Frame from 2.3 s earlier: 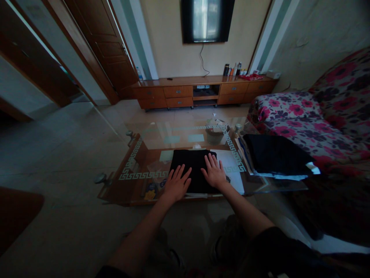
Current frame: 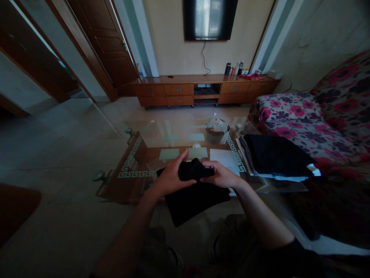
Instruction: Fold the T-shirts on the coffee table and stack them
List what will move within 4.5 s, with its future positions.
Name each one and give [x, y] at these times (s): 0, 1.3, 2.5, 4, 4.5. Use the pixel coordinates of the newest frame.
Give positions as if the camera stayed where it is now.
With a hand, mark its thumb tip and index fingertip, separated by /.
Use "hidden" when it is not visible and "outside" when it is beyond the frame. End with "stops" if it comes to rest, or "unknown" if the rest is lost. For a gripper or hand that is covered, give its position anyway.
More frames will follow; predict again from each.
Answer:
plain black T-shirt: [194, 189] [225, 179] [200, 191] [179, 167] [187, 181]
left hand: [193, 182]/[187, 151] [196, 186]/[196, 189] [196, 176]/[193, 177] [155, 150]/[162, 150] [163, 159]/[169, 157]
right hand: [201, 182]/[197, 175] [240, 157]/[236, 160] [222, 185]/[222, 184] [211, 165]/[213, 173] [216, 184]/[205, 171]

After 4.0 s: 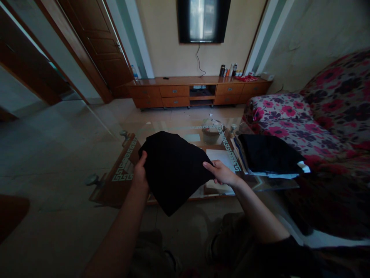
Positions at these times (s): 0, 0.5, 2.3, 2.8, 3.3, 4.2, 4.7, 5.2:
plain black T-shirt: [173, 168] [182, 181] hidden [272, 152] stops
left hand: [149, 152]/[157, 151] [157, 161]/[164, 158] [173, 162]/[173, 162] [175, 162]/[175, 163] [179, 166]/[180, 167] [175, 188]/[175, 178] [178, 186]/[178, 180] [178, 187]/[180, 183]
right hand: [205, 165]/[207, 173] [209, 183]/[199, 171] unknown

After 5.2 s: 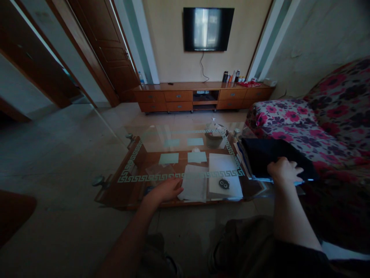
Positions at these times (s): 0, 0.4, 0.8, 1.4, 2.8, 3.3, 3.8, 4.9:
plain black T-shirt: [275, 157] [275, 157] [275, 157] hidden hidden [99, 176] stops
black T-shirt with white trim: [311, 175] [311, 175] [311, 175] [311, 175] [311, 175] [311, 175] hidden [277, 156]

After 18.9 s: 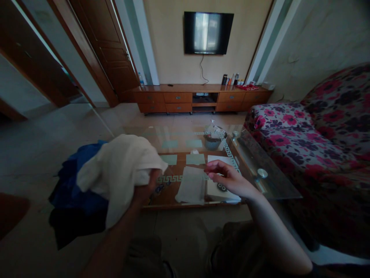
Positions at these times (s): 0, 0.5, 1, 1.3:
white T-shirt: [121, 170] [199, 192] [205, 172] [204, 173]
left hand: [150, 164]/[140, 157] [181, 178]/[183, 176] [162, 162]/[164, 161] [169, 170]/[165, 164]
right hand: [211, 177]/[207, 166] [212, 172]/[204, 174] [237, 156]/[238, 156] [230, 161]/[230, 158]

